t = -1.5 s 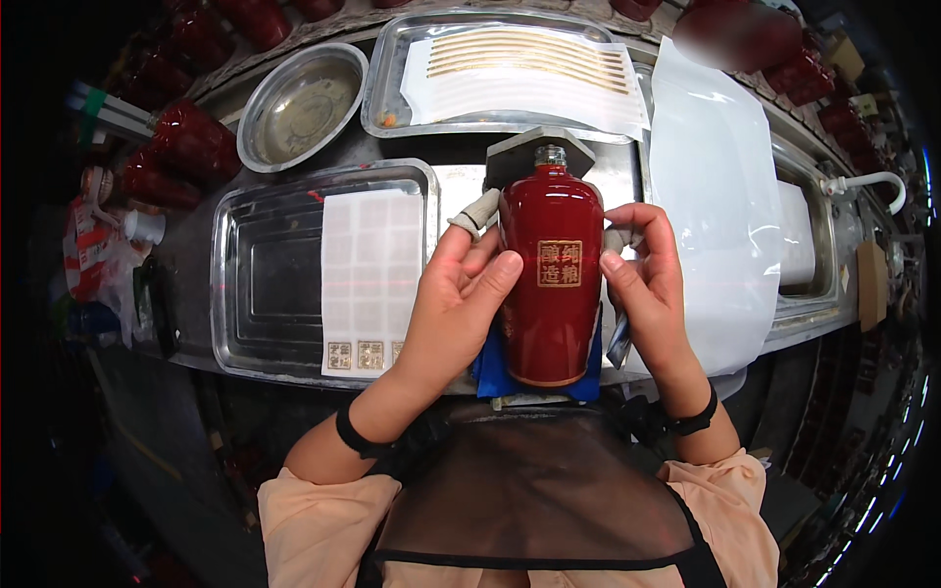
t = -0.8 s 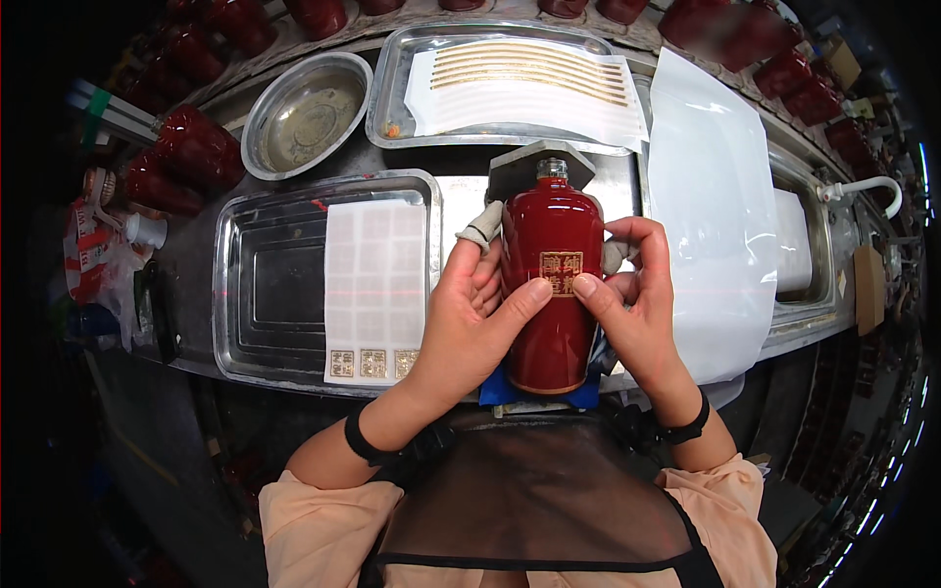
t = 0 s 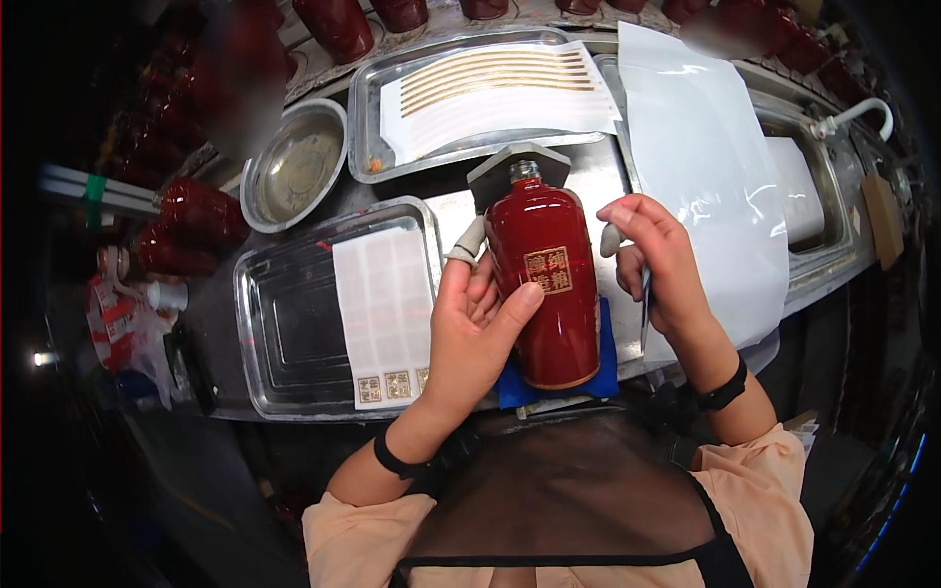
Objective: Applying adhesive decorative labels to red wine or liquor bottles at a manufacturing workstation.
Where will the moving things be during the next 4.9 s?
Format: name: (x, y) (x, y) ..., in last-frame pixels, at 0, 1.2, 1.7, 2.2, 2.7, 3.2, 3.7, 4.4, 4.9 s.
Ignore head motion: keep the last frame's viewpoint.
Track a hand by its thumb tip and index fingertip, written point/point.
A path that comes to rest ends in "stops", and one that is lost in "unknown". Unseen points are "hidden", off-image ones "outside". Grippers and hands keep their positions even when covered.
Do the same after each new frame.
red bottle with gold label: (545, 282) (539, 262) (546, 288) (540, 304) (539, 289) (544, 294) (594, 253) (360, 540) (421, 570)
small blue squeegee: (644, 306) hidden (559, 342) (588, 225) (528, 342) (634, 255) hidden hidden hidden
left hand: (540, 289)/(496, 224) (476, 269)/(491, 233) (531, 269)/(505, 221) (510, 265)/(497, 224) (444, 236)/(450, 214) (528, 193)/(513, 182) (564, 135)/(534, 123) (358, 546)/(357, 551) (414, 582)/(420, 585)
right hand: (620, 217)/(610, 219) (534, 327)/(525, 317) (590, 318)/(581, 313) (585, 237)/(598, 217) (553, 343)/(540, 344) (647, 228)/(661, 213) (585, 352)/(614, 265) (434, 426)/(334, 402) (420, 325)/(347, 306)

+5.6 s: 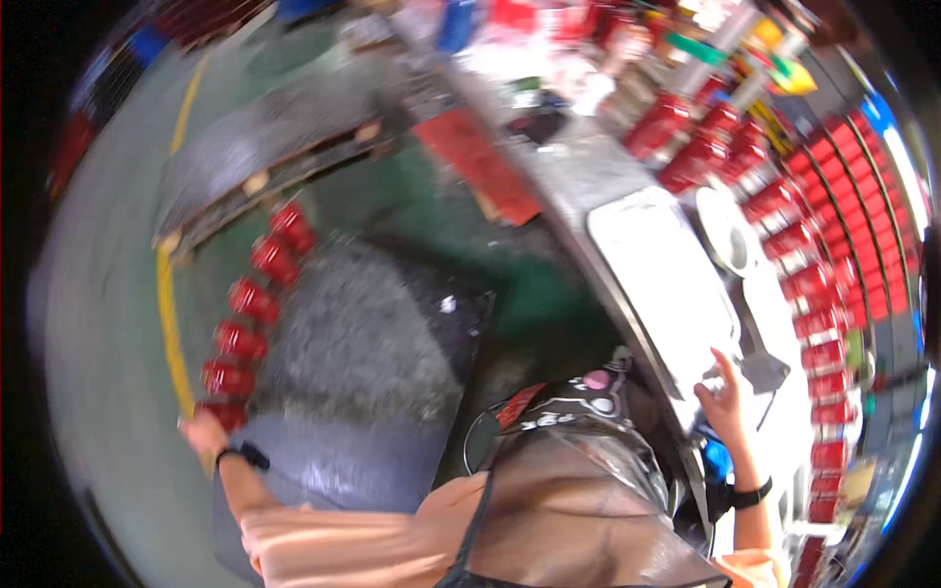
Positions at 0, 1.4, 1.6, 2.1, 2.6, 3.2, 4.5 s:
plain red bottle: (657, 126) (667, 153) (739, 304) (745, 420) (744, 406) stops
left hand: (192, 413)/(190, 417) (680, 93)/(663, 87) (761, 219)/(756, 234) (765, 413)/(750, 384) (760, 406)/(745, 367) (786, 199)/(768, 166) (768, 168)/(763, 146)
right hand: (698, 391)/(711, 351) (739, 427)/(754, 409) (721, 424)/(763, 387) (708, 460)/(755, 433) (708, 458)/(747, 423) (732, 472)/(742, 463) (726, 496)/(734, 490)

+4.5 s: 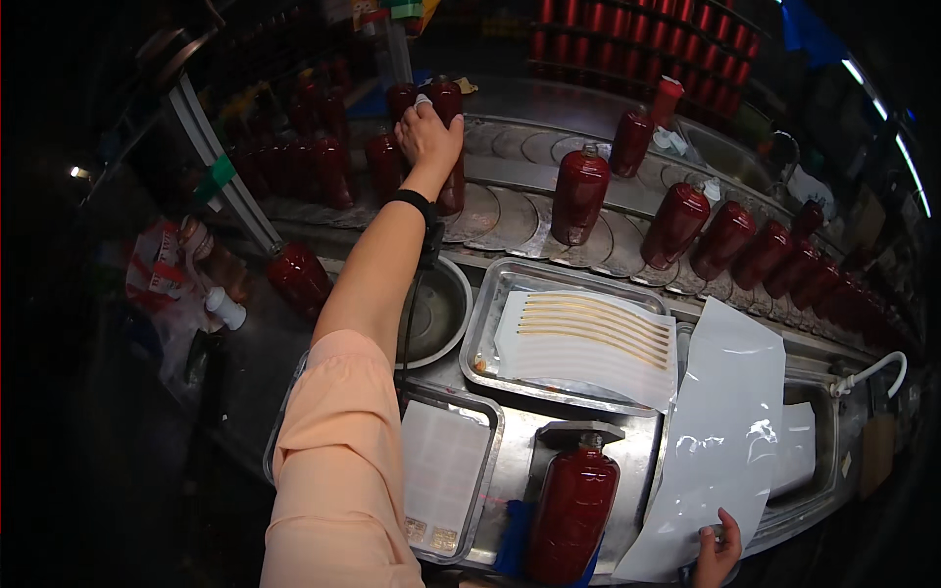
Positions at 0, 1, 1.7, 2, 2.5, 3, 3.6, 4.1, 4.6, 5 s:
large glossy white sheet: (710, 438) (710, 438) (703, 460) (713, 465) (719, 395) (739, 374) (755, 422) (809, 545) hidden hidden
small blue squeegee: hidden hidden outside (758, 576) (757, 456) (743, 485) hidden hidden hidden hidden
left hand: (459, 116)/(430, 104) (421, 118)/(384, 107) (435, 120)/(412, 111) (417, 123)/(387, 108) (468, 136)/(428, 120) (492, 185)/(460, 148) (434, 228)/(407, 200) (429, 217)/(417, 198) (431, 230)/(413, 207) (426, 194)/(395, 173)
right hand: (706, 531)/(722, 511) (727, 549)/(738, 537) (722, 576)/(710, 580) (785, 536)/(780, 536) (774, 412)/(784, 390) (752, 447)/(749, 432) (824, 465)/(822, 447) unknown

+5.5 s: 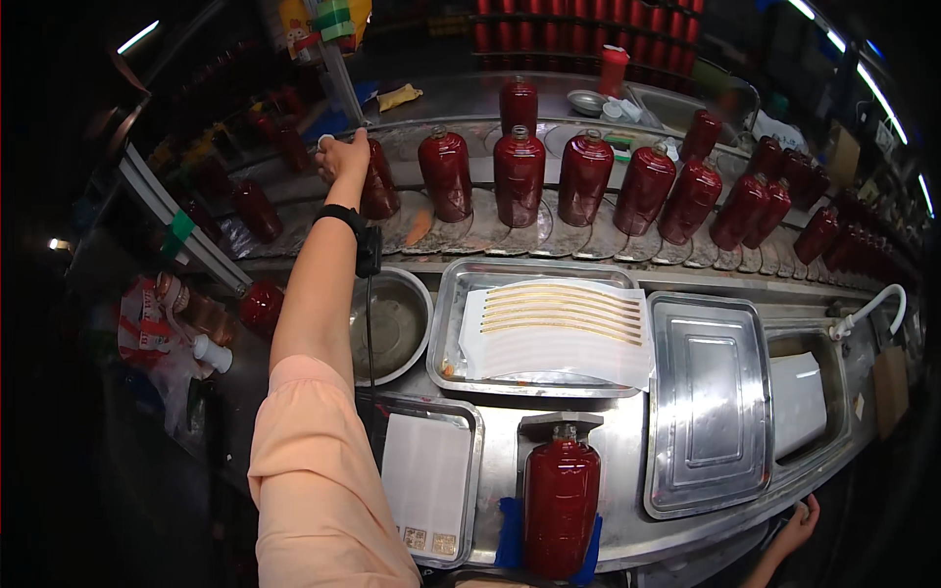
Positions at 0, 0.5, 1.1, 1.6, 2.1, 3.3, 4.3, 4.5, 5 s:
plain red bottle: (373, 179) (408, 171) (424, 182) (338, 221) (390, 232) (254, 369) (285, 355) stops
small blue squeegee: hidden hidden hidden hidden hidden hidden (788, 427) (774, 403) (770, 396)
left hand: (365, 131)/(326, 139) (412, 128)/(391, 131) (431, 129)/(397, 137) (331, 177)/(315, 188) (375, 185)/(362, 190) (238, 326)/(242, 330) (228, 312)/(222, 308) (230, 302)/(224, 296) (235, 302)/(228, 294)
right hand: (804, 507)/(812, 496) (802, 503)/(806, 494) (793, 512)/(798, 499) (771, 530)/(781, 518) (764, 537)/(771, 529) (805, 455)/(809, 442) (795, 399)/(802, 376) (781, 380)/(780, 358) (770, 377)/(764, 364)

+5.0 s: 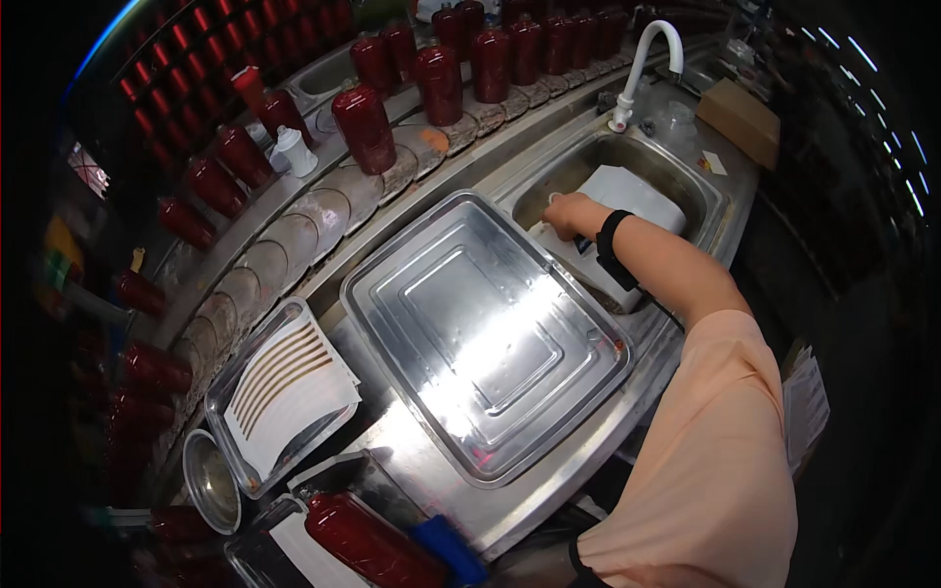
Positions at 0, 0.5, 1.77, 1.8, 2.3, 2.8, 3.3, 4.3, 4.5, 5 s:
white sheet of gold decals: (625, 223) (619, 229) (610, 228) (608, 229) (616, 223) (619, 223) (614, 231) (617, 242) (614, 239) (605, 209)
small blue squeegee: (582, 244) hidden hidden hidden hidden hidden (610, 242) (637, 214) (644, 211) (655, 182)
left hand: (151, 555)/(144, 552) outside outside outside outside outside outside (180, 571)/(173, 556) (184, 568)/(176, 554) (176, 562)/(163, 543)
right hand: (566, 229)/(552, 223) (561, 238)/(547, 230) (568, 250)/(548, 238) (563, 253)/(546, 239) (570, 245)/(564, 243) (583, 239)/(582, 239) (594, 238)/(588, 237) (608, 206)/(595, 196) (614, 199)/(599, 191) (622, 167)/(608, 155)

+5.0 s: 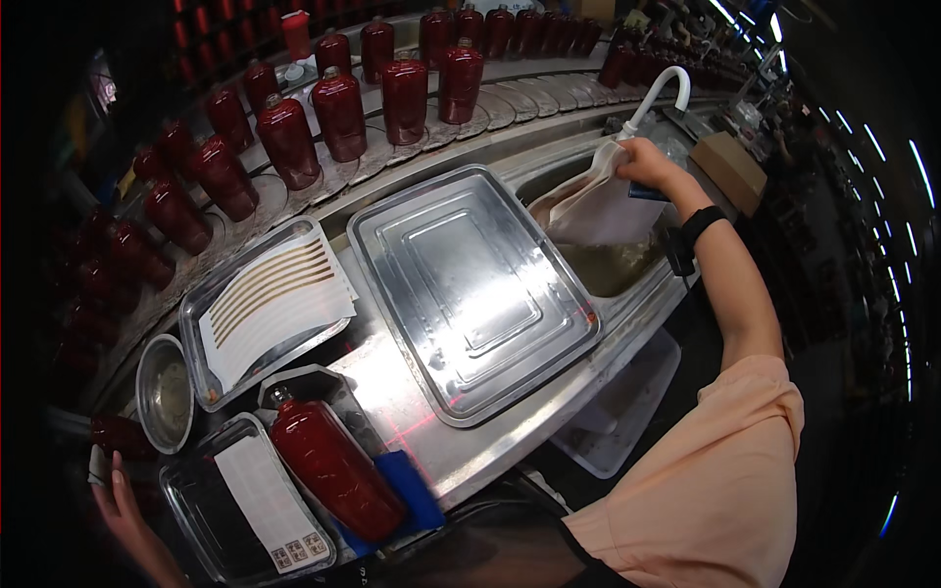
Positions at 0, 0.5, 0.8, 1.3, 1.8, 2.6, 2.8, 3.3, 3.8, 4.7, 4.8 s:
white sheet of gold decals: (600, 204) (604, 175) (593, 173) (484, 200) (472, 215) (465, 242) (466, 226) (510, 244) (522, 267) (503, 268) (505, 268)
small blue squeegee: (647, 191) (669, 160) (661, 150) (533, 144) (505, 173) (560, 243) (583, 289) (617, 348) (637, 387) (650, 321) (650, 323)
left hand: (108, 472)/(99, 450) (107, 446)/(93, 417) (129, 404)/(115, 363) (403, 263)/(386, 231) (430, 217)/(407, 191) (455, 234)/(446, 229) (485, 270)/(479, 266) (529, 359)/(524, 348) (514, 405)/(507, 369) (485, 332)/(473, 340) (483, 333)/(475, 339)
right hand: (621, 172)/(611, 160) (641, 139)/(628, 124) (627, 128)/(612, 111) (491, 129)/(472, 118) (463, 156)/(450, 143) (519, 212)/(496, 199) (549, 255)/(532, 244) (602, 359)/(608, 323) (645, 329)/(653, 317) (631, 281)/(637, 280) (631, 280)/(635, 280)

